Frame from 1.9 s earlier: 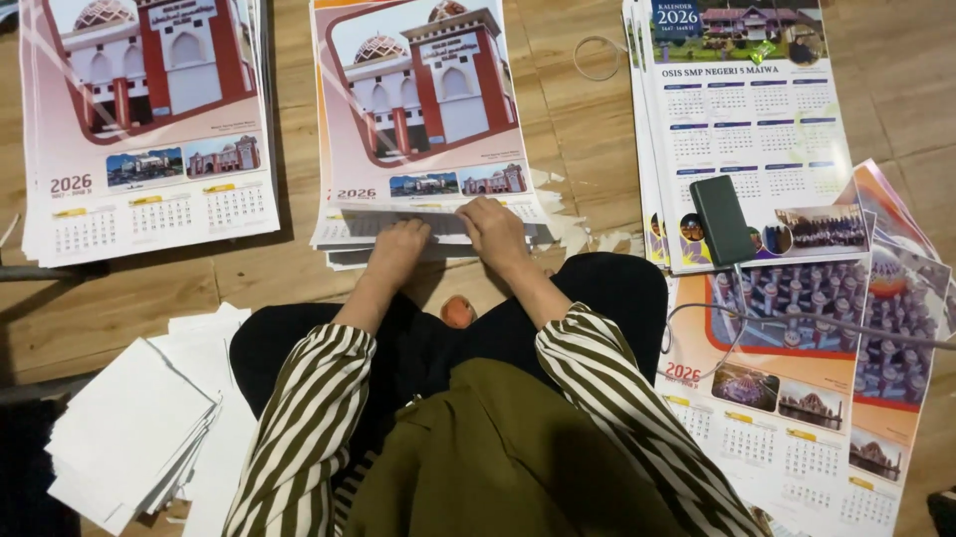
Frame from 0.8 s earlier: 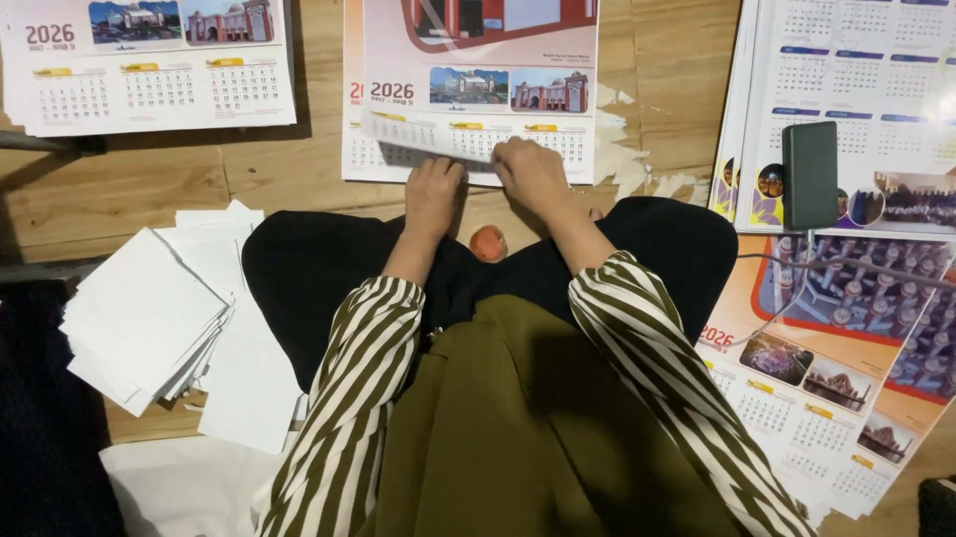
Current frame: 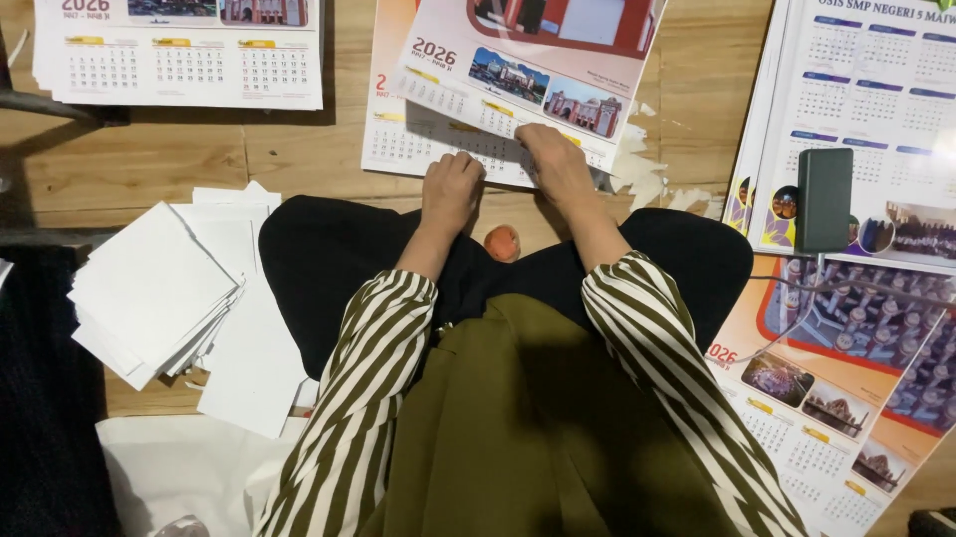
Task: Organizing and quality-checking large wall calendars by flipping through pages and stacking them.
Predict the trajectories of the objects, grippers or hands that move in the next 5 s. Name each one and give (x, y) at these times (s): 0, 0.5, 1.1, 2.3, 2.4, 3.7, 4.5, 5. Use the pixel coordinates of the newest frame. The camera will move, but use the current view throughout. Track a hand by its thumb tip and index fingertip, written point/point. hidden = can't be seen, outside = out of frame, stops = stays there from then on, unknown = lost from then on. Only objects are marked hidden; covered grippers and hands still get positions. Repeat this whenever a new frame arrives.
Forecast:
pink 2026 mosque wall calendar: (508, 63) (495, 72) (488, 64) (532, 13) (531, 4) (519, 39) (559, 7) (558, 10)
left hand: (478, 177)/(477, 178) (473, 177)/(471, 175) (474, 175)/(472, 174) (451, 172)/(443, 167) (443, 166)/(445, 166) (461, 128)/(460, 126) (468, 77)/(461, 76) (494, 44)/(494, 41)
right hand: (521, 142)/(516, 137) (510, 169)/(507, 160) (511, 169)/(502, 159) (540, 174)/(527, 165) (537, 172)/(527, 162) (582, 98)/(574, 84) (604, 108)/(599, 92) (551, 116)/(561, 90)

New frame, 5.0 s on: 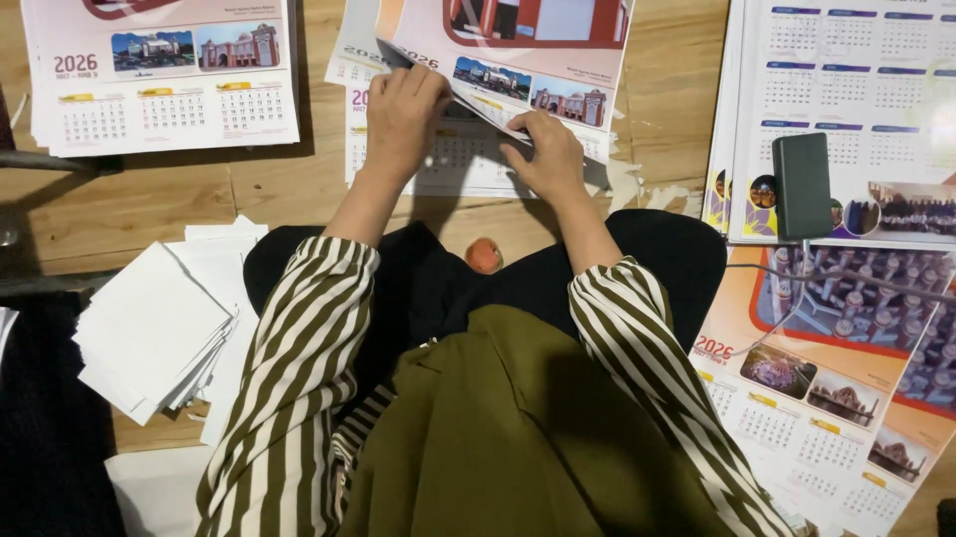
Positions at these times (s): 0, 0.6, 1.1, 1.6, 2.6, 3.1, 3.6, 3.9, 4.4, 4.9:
pink 2026 mosque wall calendar: (500, 57) (505, 54) (499, 48) (488, 54) (465, 141) (490, 60) (493, 62) (474, 36) (470, 12) (475, 55)
left hand: (445, 91)/(443, 89) (451, 196)/(451, 148) (455, 127)/(453, 130) (393, 186)/(407, 187) (383, 217)/(371, 193) (367, 168)/(350, 137) (277, 55)/(245, 31) (335, 120)/(298, 90) (362, 158)/(346, 144) (348, 162)/(351, 173)
right hand: (509, 150)/(515, 127) (533, 120)/(532, 110) (514, 140)/(505, 133) (524, 159)/(507, 150) (557, 179)/(585, 186) (578, 140)/(591, 176) (605, 90)/(619, 82) (562, 131)/(572, 125) (542, 162)/(556, 147) (541, 187)/(569, 158)

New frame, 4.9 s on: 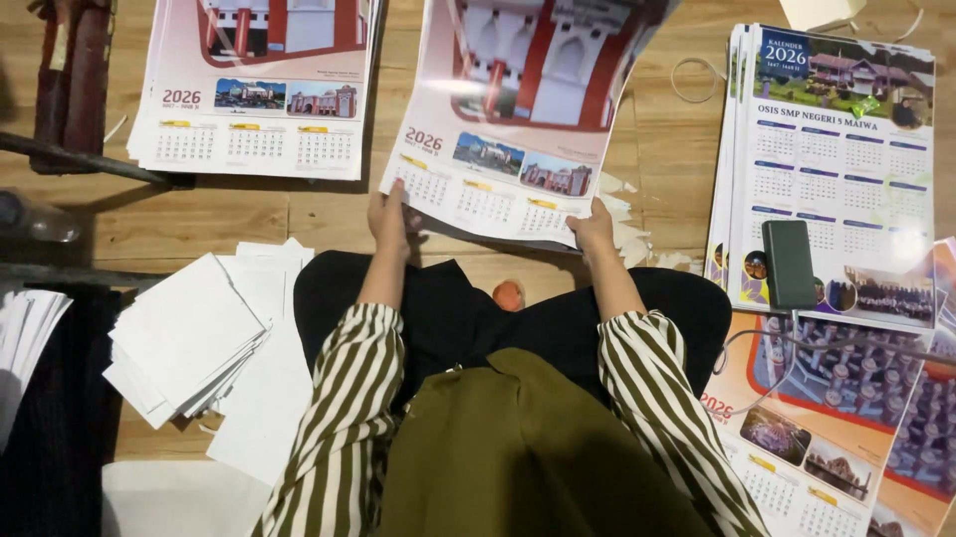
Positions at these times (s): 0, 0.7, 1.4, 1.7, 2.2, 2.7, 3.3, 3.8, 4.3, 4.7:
pink 2026 mosque wall calendar: (515, 104) (519, 82) (262, 81) (261, 81) (262, 67) (266, 66) (251, 95) stops
pink 2026 mosque wall calendar: (494, 219) (494, 219) (501, 117) (504, 111) (503, 122) stops
left hand: (397, 181)/(397, 193) (455, 141)/(450, 135) (254, 164)/(241, 163) (263, 170)/(247, 184) (365, 168)/(324, 135) (356, 167)/(329, 130) (477, 264)/(468, 267) (501, 291)/(474, 284) (505, 301)/(487, 299) (519, 328)/(508, 310)
right hand: (565, 218)/(589, 197) (595, 191)/(587, 192) (565, 200)/(559, 202) (555, 205)/(556, 206) (530, 210)/(538, 202) (516, 223)/(530, 194) (520, 246)/(528, 235) (534, 262)/(542, 262) (540, 278)/(544, 277) (527, 248)/(529, 255)

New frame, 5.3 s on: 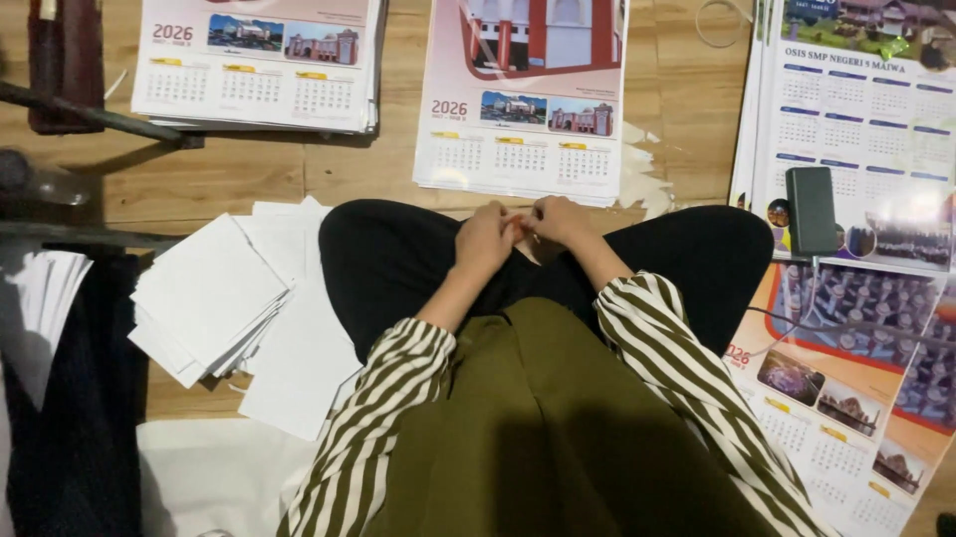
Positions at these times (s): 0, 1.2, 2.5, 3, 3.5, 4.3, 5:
pink 2026 mosque wall calendar: (526, 78) (528, 81) (512, 57) (514, 60) (511, 57) (513, 48) (517, 43)
left hand: (510, 229)/(503, 217) (501, 193)/(489, 192) (422, 164)/(402, 155) (412, 158)/(408, 164) (407, 164)/(397, 170) (408, 159)/(400, 167) (510, 202)/(491, 142)
right hand: (529, 221)/(537, 224) (554, 187)/(564, 185) (594, 163)/(619, 160) (607, 160)/(612, 167) (618, 158)/(616, 163) (602, 165)/(619, 157) (620, 147)/(633, 139)

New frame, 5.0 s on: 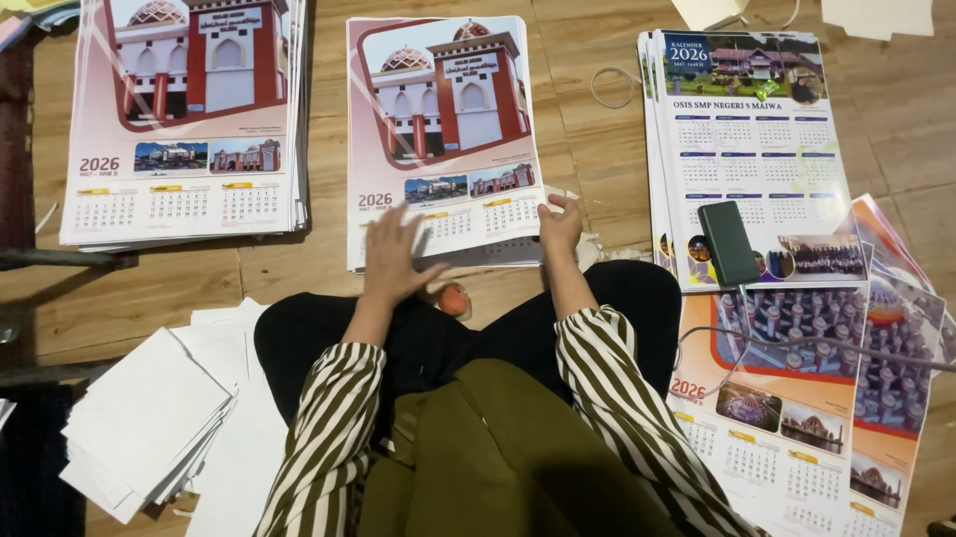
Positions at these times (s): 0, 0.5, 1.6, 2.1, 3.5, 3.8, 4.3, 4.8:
left hand: (447, 267)/(422, 216) (434, 228)/(433, 233) (427, 254)/(436, 247) (423, 258)/(427, 255) (446, 268)/(433, 255) (466, 312)/(452, 280) (463, 313)/(455, 290) (439, 282)/(440, 280)
right hand: (542, 206)/(551, 199) (461, 249)/(464, 211) (478, 234)/(472, 227) (479, 230)/(472, 225) (477, 233)/(471, 226) stops

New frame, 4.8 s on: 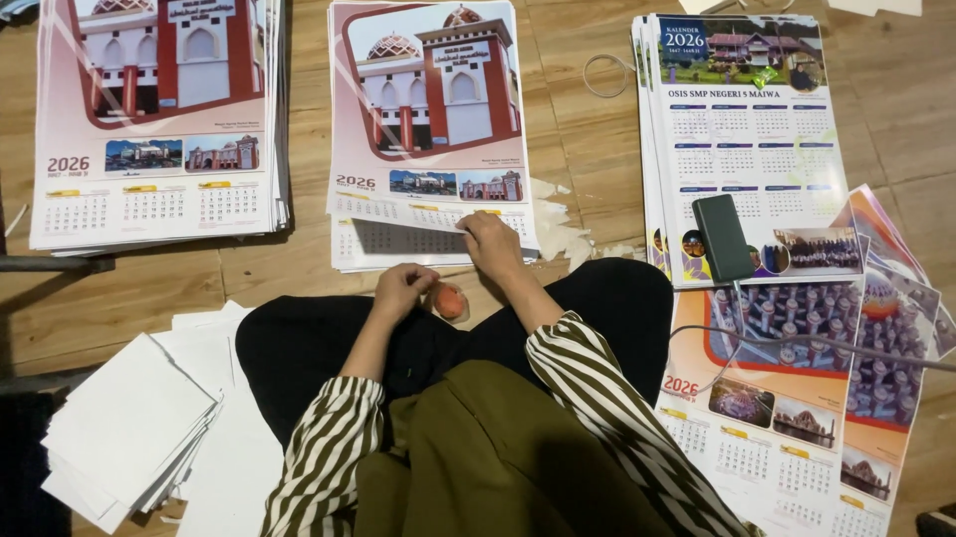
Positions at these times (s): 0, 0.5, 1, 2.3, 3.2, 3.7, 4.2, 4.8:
pink 2026 mosque wall calendar: (427, 119) (426, 118) (425, 119) (439, 149) (430, 159) (426, 161) (437, 150) (433, 137)
left hand: (431, 281)/(432, 280) (407, 266)/(387, 236) (404, 261)/(410, 256) (421, 254)/(424, 252) (421, 256)/(416, 259) (420, 253)/(417, 259) (430, 277)/(422, 243) (431, 244)/(430, 246)
right hand: (469, 236)/(462, 228) (471, 233)/(463, 225) (469, 233)/(463, 225) (493, 186)/(492, 186) (462, 263)/(475, 233) (459, 258)/(461, 254) (507, 207)/(504, 210) (475, 228)/(471, 226)

